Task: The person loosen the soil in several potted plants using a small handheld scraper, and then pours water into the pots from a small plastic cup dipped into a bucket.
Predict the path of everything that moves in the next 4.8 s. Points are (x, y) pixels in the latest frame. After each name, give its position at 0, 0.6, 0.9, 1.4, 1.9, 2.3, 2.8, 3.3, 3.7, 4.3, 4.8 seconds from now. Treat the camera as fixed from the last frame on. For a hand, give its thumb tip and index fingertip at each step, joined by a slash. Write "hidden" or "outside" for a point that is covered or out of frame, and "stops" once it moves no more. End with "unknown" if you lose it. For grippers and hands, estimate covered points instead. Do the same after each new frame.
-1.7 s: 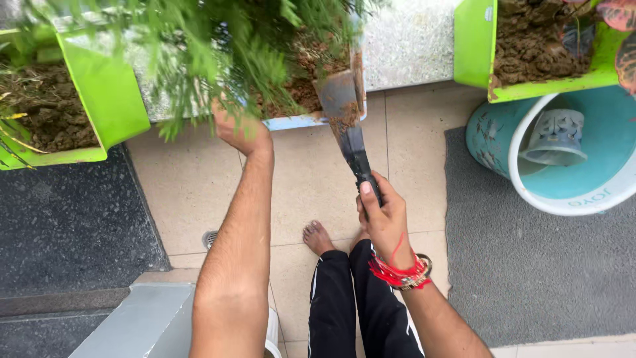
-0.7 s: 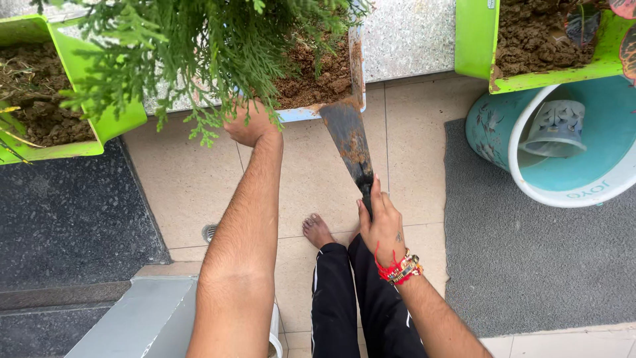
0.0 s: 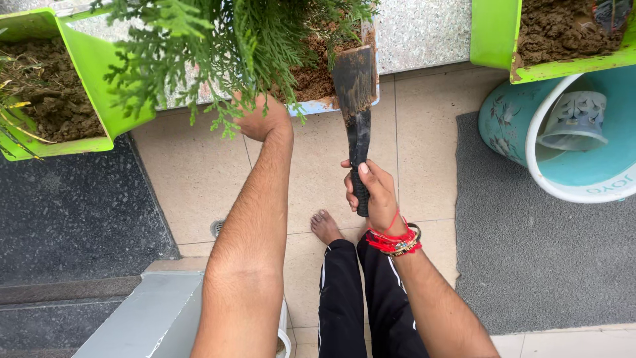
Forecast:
black-handled metal scraper: (358, 124) (357, 129) (372, 187) (396, 181) (462, 187) (550, 127) (561, 101) (556, 100) (552, 100) (556, 117) (557, 126)
translucent patterned plastic cup: (574, 122) (574, 122) (574, 122) (574, 122) (574, 122) (574, 122) (562, 100) (570, 116) (584, 111) (597, 126) (604, 127)
left hand: (259, 95)/(246, 94) (267, 98)/(240, 94) (264, 99)/(243, 92) (305, 168)/(313, 160) (470, 214)/(463, 216) (560, 165)/(540, 166) (569, 132)/(546, 140) (567, 128)/(544, 138) (559, 132)/(536, 139) (563, 150)/(544, 153) (568, 156)/(546, 166)
right hand: (363, 168)/(344, 166) (369, 168)/(350, 179) (385, 224)/(368, 234) (405, 218)/(382, 227) (476, 218)/(460, 231) (571, 147)/(573, 147) (561, 135)/(568, 122) (560, 136)/(576, 138) (568, 134)/(585, 140) (576, 138)/(585, 152) (576, 141)/(589, 155)

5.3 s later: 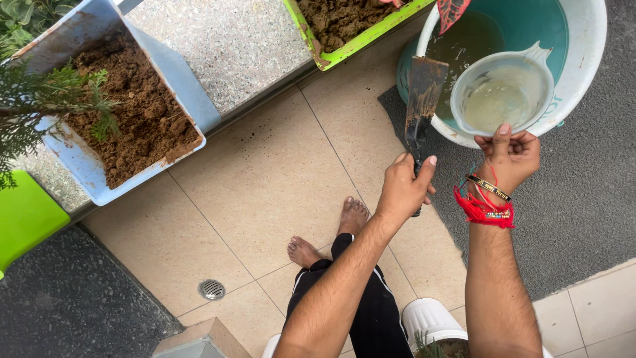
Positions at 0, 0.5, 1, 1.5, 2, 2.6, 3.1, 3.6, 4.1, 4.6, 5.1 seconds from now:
black-handled metal scraper: (418, 124) (258, 226) (113, 207) (117, 162) (114, 162) (117, 163) (162, 215) (167, 231) (177, 232) (193, 229) (303, 202)
translucent patterned plastic cup: (502, 94) (331, 174) (120, 148) (72, 126) (45, 145) (35, 155) (97, 161) (38, 181) (28, 180) (96, 159) (485, 128)
left hand: (434, 160)/(428, 172) (290, 253)/(293, 256) (151, 214)/(166, 221) (148, 168)/(163, 174) (149, 166)/(159, 169) (152, 169)/(163, 168) (194, 229)/(204, 228) (201, 247)/(208, 249) (208, 249)/(218, 251) (221, 252)/(230, 251) (328, 241)/(330, 242)
right hand: (508, 124)/(510, 133) (374, 192)/(385, 192) (187, 147)/(210, 153) (132, 124)/(155, 130) (101, 123)/(132, 119) (112, 132)/(130, 127) (196, 148)/(226, 150) (164, 165)/(180, 168) (156, 163)/(171, 164) (204, 141)/(232, 143) (576, 123)/(564, 136)

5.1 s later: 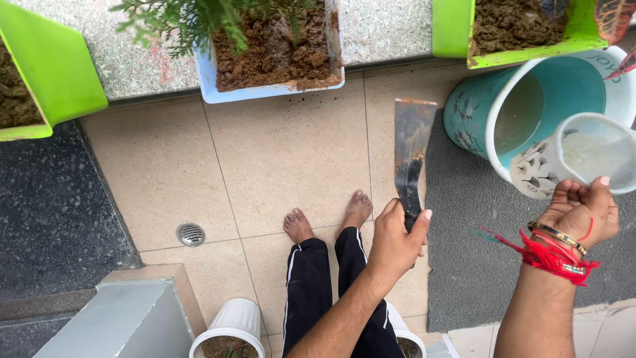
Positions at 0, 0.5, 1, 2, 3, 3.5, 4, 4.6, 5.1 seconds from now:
black-handled metal scraper: (407, 174) (396, 182) (251, 207) (37, 140) (47, 146) (79, 115) (0, 139) (59, 117) (87, 142)
translucent patterned plastic cup: (574, 159) (508, 149) (508, 149) hidden hidden hidden hidden hidden hidden
green pot with narrow yellow-speckled leaves: (38, 75) (38, 75) (38, 75) (108, 78) (101, 76) (105, 75) (104, 77) stops
left hand: (428, 213)/(421, 216) (414, 218)/(407, 226) (268, 236)/(274, 228) (36, 130)/(48, 126) (41, 127)/(45, 122) (46, 126)/(45, 122) (43, 129)/(42, 124) (41, 131)/(37, 126) (43, 131)/(43, 124)
right hand: (608, 178)/(592, 186) (466, 188)/(453, 189) (281, 239)/(280, 231) (22, 134)/(58, 136) (44, 152)/(66, 149) (92, 143)/(107, 124) (10, 165)/(16, 136) (58, 124)/(72, 102) (94, 132)/(112, 142)

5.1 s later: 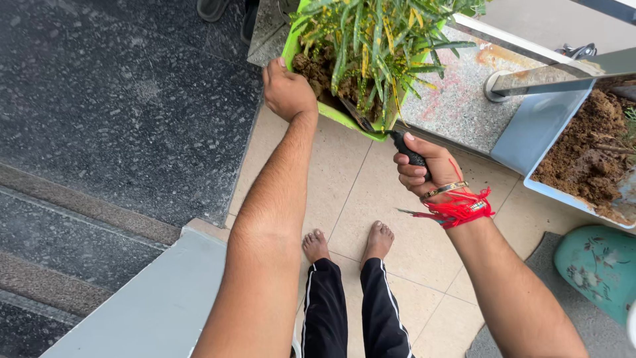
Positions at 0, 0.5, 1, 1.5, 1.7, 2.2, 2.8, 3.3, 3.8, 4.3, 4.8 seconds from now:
black-handled metal scraper: (376, 130) (375, 149) (362, 124) (364, 141) (357, 147) (380, 158) (366, 134) (370, 131) (386, 119) (369, 127) (343, 110)
green pot with narrow yellow-speckled leaves: (356, 60) (363, 64) (361, 61) (364, 77) (366, 79) (363, 75) (364, 66) (362, 71) (356, 62) stops
left hand: (283, 69)/(283, 61) (288, 66)/(287, 59) (284, 56)/(286, 57) (289, 57)/(291, 59) (290, 57)/(290, 60) (288, 63)/(290, 54) (289, 61)/(291, 59) (288, 63)/(290, 59) (290, 67)/(292, 75) (285, 57)/(290, 66) (286, 57)/(289, 66)
right hand: (410, 135)/(410, 149) (417, 160)/(409, 168) (375, 126)/(375, 129) (383, 146)/(359, 141) (394, 168)/(366, 162) (373, 202)/(387, 174) (354, 171)/(385, 165) (352, 151)/(389, 141) (385, 145)/(413, 135) (371, 174)/(379, 146) (363, 161)/(354, 131)

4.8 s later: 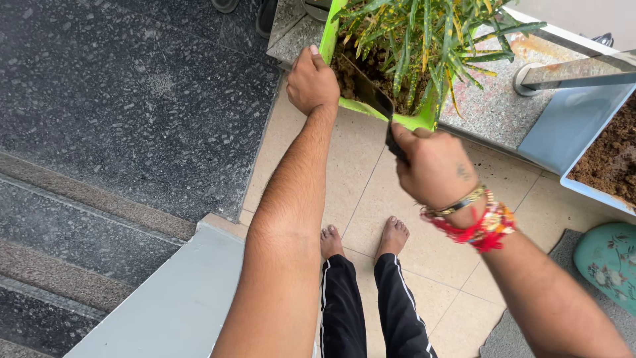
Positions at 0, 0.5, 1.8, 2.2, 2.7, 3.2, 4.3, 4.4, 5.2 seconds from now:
black-handled metal scraper: (383, 106) (392, 107) (458, 110) (474, 105) (439, 105) (489, 83) (476, 68) (475, 70) (463, 121)
left hand: (314, 48)/(316, 58) (313, 49)/(316, 60) (310, 49)/(312, 63) (305, 48)/(308, 57) (309, 49)/(310, 63) (317, 48)/(318, 59) (406, 106)/(360, 119) (412, 104)/(358, 103) (345, 76)/(337, 41)
right hand: (403, 160)/(394, 129) (408, 167)/(403, 125) (445, 164)/(466, 128) (461, 164)/(477, 126) (427, 142)/(427, 119) (503, 106)/(493, 81) (472, 82)/(492, 77) (470, 86)/(494, 84) (481, 138)/(476, 146)

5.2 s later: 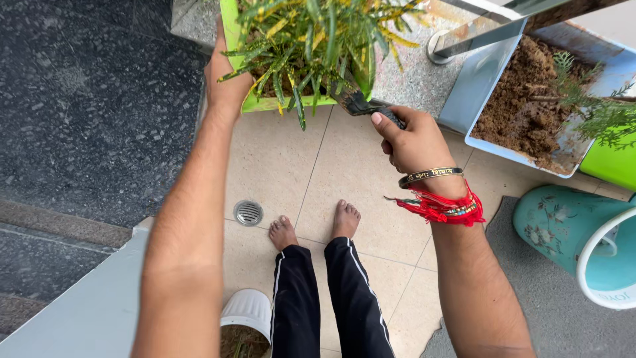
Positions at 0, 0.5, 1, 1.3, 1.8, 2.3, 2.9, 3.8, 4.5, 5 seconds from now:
black-handled metal scraper: (358, 103) (361, 90) (355, 96) (357, 96) (359, 110) (363, 101) (385, 136) (364, 68) (366, 74) (397, 76)
left hand: (251, 70)/(236, 35) (304, 72)/(299, 69) (308, 69)/(308, 46) (302, 86)/(289, 55) (309, 80)/(308, 68) (295, 59)/(305, 39) (295, 65)/(305, 35) (299, 73)/(306, 51) (292, 76)/(298, 54) (296, 78)/(301, 57)
right hand: (374, 118)/(377, 127) (365, 105)/(387, 113) (362, 118)/(374, 116) (362, 118)/(374, 115) (352, 142)/(355, 143) (350, 160)/(360, 132) (417, 175)/(408, 147) (346, 95)/(361, 75) (376, 111)/(368, 98) (390, 111)/(390, 115)

